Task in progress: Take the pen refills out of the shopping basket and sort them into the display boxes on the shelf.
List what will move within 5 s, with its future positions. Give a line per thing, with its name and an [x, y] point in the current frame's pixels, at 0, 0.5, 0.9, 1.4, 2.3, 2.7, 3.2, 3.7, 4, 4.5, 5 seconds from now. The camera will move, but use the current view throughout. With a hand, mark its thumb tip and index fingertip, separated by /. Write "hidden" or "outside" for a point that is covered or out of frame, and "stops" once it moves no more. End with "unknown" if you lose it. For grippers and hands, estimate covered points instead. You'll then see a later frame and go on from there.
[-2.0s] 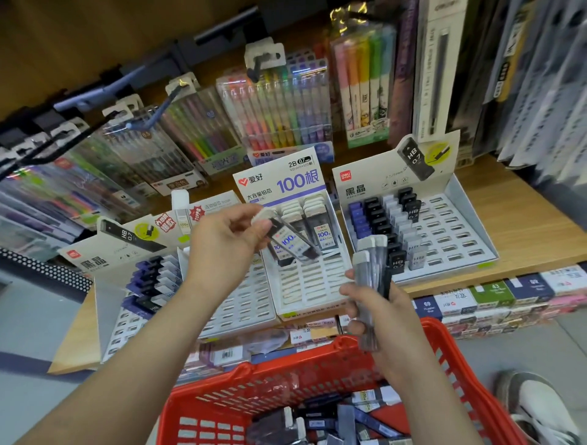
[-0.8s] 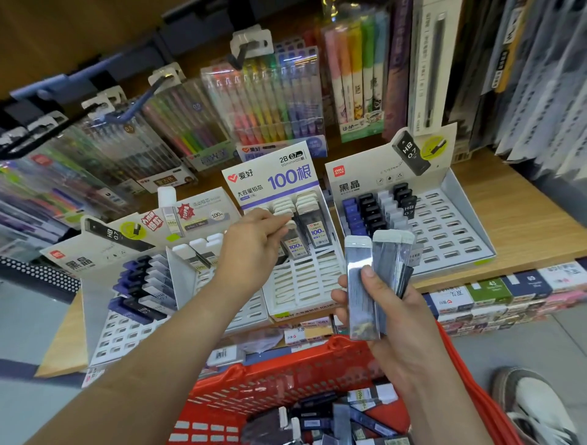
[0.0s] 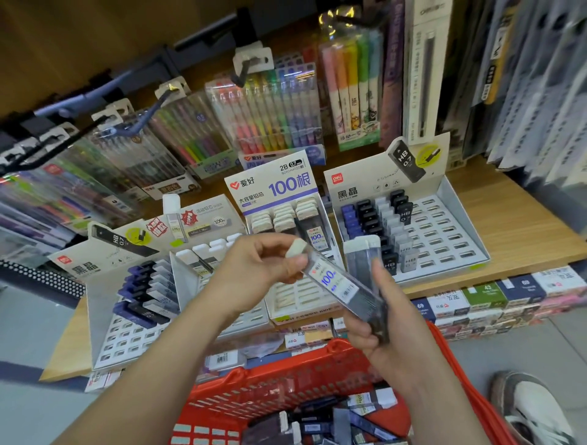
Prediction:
clear lead case with white cap and blue 100 label: [335, 280] [307, 235] [309, 237] [315, 236] stops
clear lead case with white cap and blue 100 label: [360, 271] [390, 274] [384, 275] [379, 274] [355, 276] [339, 294] [255, 251] [264, 249] stops
clear lead case with white cap and blue 100 label: [375, 261] [413, 264] [407, 265] [402, 268] [387, 273] [366, 280] [362, 289] [364, 287] [356, 286] [336, 287] [317, 293]
small black HB lead case: [405, 281] [418, 278] [414, 280] [410, 281] [399, 285] [387, 289] [372, 293] [375, 290] [367, 294] [366, 294] [356, 295]
left hand: [305, 260]/[311, 250] [294, 218]/[294, 226] [295, 223]/[301, 223] [307, 217]/[312, 208] [311, 216]/[308, 207] [317, 273]/[322, 242] [239, 228]/[243, 229] [263, 236]/[256, 241] [270, 240]/[258, 249] [265, 236]/[267, 223] [297, 254]/[308, 254]
right hand: [365, 262]/[330, 281] [384, 266]/[373, 254] [377, 268]/[362, 257] [374, 267]/[357, 260] [354, 280]/[344, 274] [343, 289]/[323, 301] [344, 284]/[327, 276] [342, 287]/[330, 274] [339, 292]/[320, 276] [333, 285]/[329, 281] [322, 289]/[311, 280]

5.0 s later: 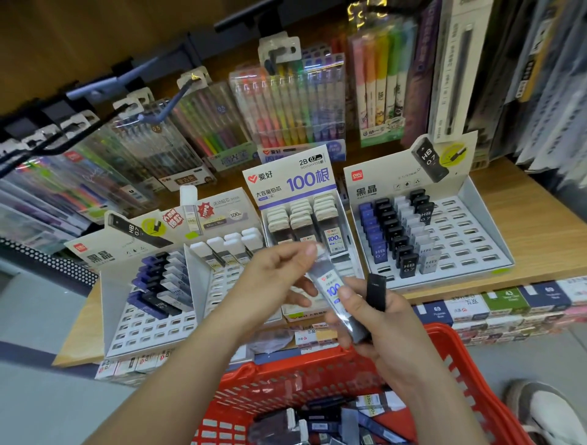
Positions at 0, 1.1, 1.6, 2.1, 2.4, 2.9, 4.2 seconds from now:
clear lead case with white cap and blue 100 label: [334, 291] [306, 248] stops
small black HB lead case: [376, 295] [377, 291] [391, 290] [395, 297] [424, 331] [453, 240] [423, 226]
left hand: [317, 251]/[326, 251] [296, 238]/[306, 228] [291, 226]/[301, 214] [358, 288]/[369, 294] [377, 320]/[390, 345] [424, 226]/[434, 216] [432, 198]/[437, 194]
right hand: [342, 288]/[328, 278] [364, 293]/[348, 288] [370, 291]/[355, 272] [392, 320]/[383, 295] [402, 271]/[378, 286] [507, 235]/[480, 252] [479, 288]/[473, 238]

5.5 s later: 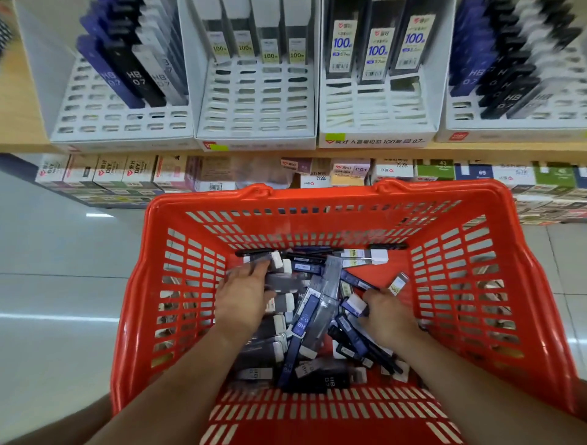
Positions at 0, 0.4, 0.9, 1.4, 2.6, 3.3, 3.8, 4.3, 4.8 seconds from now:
clear lead case with white cap and blue 100 label: [261, 262] [263, 266] [310, 242] [377, 208] outside outside [368, 16] [364, 18] outside
clear lead case with white cap and blue 100 label: hidden hidden [331, 281] [405, 263] [443, 158] [472, 76] [453, 89] [439, 94] [422, 100]
clear lead case with white cap and blue 100 label: hidden hidden hidden hidden [519, 96] [534, 60] [514, 75] [503, 66] [489, 73]
slim lead case with white cap and yellow label: hidden [367, 294] hidden hidden hidden [501, 108] [480, 125] [482, 130] [454, 136]
left hand: [275, 288]/[265, 254] [273, 278]/[269, 266] [325, 254]/[314, 252] [336, 239]/[336, 182] outside outside [352, 8]/outside [343, 2]/outside [441, 125]/[431, 92]
right hand: [358, 311]/[365, 300] [358, 276]/[358, 275] [325, 241]/[293, 265] [373, 227]/[369, 241] [453, 90]/[440, 115] [512, 35]/[478, 21] [480, 55]/[471, 38] [469, 45]/[456, 61] [447, 58]/[434, 72]

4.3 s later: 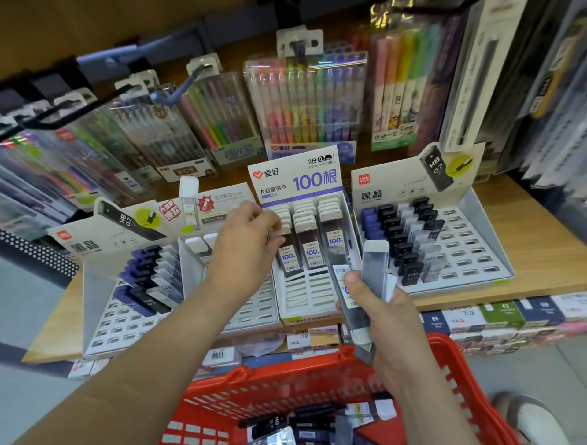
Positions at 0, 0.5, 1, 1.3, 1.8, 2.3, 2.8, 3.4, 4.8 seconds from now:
clear lead case with white cap and blue 100 label: [349, 292] [342, 293] [313, 234] [329, 245] [338, 243] stops
clear lead case with white cap and blue 100 label: [374, 280] [374, 277] [411, 280] [416, 280] [408, 281] [388, 289] [371, 308] [303, 251] [309, 250]
slim lead case with white cap and yellow label: [376, 326] [366, 325] [410, 315] [418, 318] [416, 321] [405, 329] [396, 351] [398, 325] [366, 323]
left hand: [278, 236]/[276, 226] [348, 323]/[335, 300] [296, 225]/[300, 212] [317, 235]/[322, 227] [337, 224]/[340, 219] [329, 231]/[338, 218] [352, 280]/[374, 250] [287, 231]/[291, 218] [334, 252]/[341, 246]
right hand: [347, 272]/[346, 278] [342, 273]/[340, 280] [395, 270]/[387, 247] [406, 267]/[393, 247] [400, 267]/[384, 250] [381, 273]/[363, 265] [371, 286]/[341, 305] [386, 291]/[365, 273] [363, 294]/[337, 302]

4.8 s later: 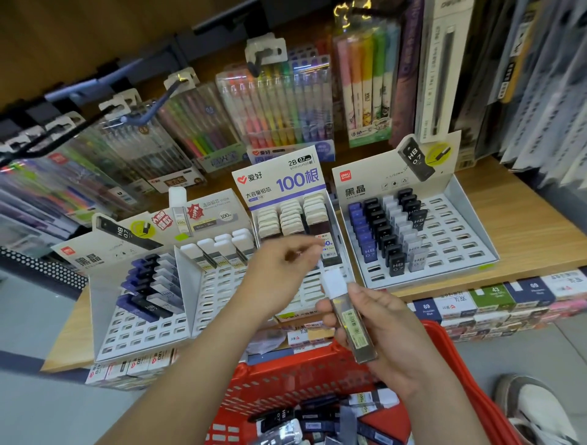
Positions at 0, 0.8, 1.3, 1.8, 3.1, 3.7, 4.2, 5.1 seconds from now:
slim lead case with white cap and yellow label: [349, 315] [219, 276] [212, 255] [208, 257] [208, 259] [212, 261] [206, 255] [206, 255]
left hand: [317, 249]/[325, 243] [184, 273]/[185, 260] [190, 252]/[197, 239] [195, 246]/[201, 235] [187, 244]/[197, 240] [205, 251]/[205, 250] [227, 354]/[247, 347] outside
right hand: [345, 288]/[322, 297] [274, 298]/[265, 290] [262, 347]/[245, 323] [265, 360]/[245, 327] [271, 363]/[253, 323] [282, 377]/[252, 324] [316, 383]/[303, 374] outside

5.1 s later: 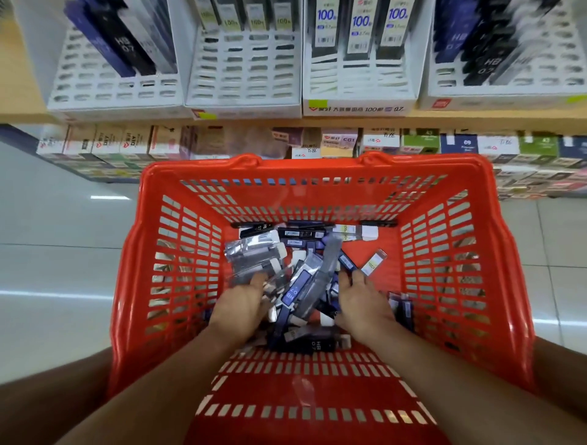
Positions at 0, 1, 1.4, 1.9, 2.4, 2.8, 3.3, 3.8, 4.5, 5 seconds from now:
clear lead case with white cap and blue 100 label: hidden [310, 243] [232, 130] [178, 7] outside outside outside [417, 0] outside outside
clear lead case with white cap and blue 100 label: hidden hidden [293, 165] [252, 22] [299, 54] [450, 21] [504, 38] [507, 38] [472, 26] outside
clear lead case with white cap and blue 100 label: hidden hidden [307, 164] [265, 21] [317, 31] [492, 8] [549, 30] [547, 32] [519, 13] [521, 28]
small blue lead case: hidden [338, 218] [314, 145] [283, 28] [333, 35] [529, 10] [576, 38] [579, 37] [551, 17] [549, 36]
left hand: [271, 296]/[266, 273] [297, 201]/[297, 195] [191, 72]/[206, 55] outside outside outside outside outside outside outside
right hand: [338, 309]/[343, 268] [300, 221]/[286, 234] [261, 163]/[254, 161] [231, 78]/[239, 50] [289, 28]/[275, 29] outside/[451, 0] [520, 15]/[513, 19] [521, 16]/[517, 19] outside/[461, 12] [531, 1]/outside

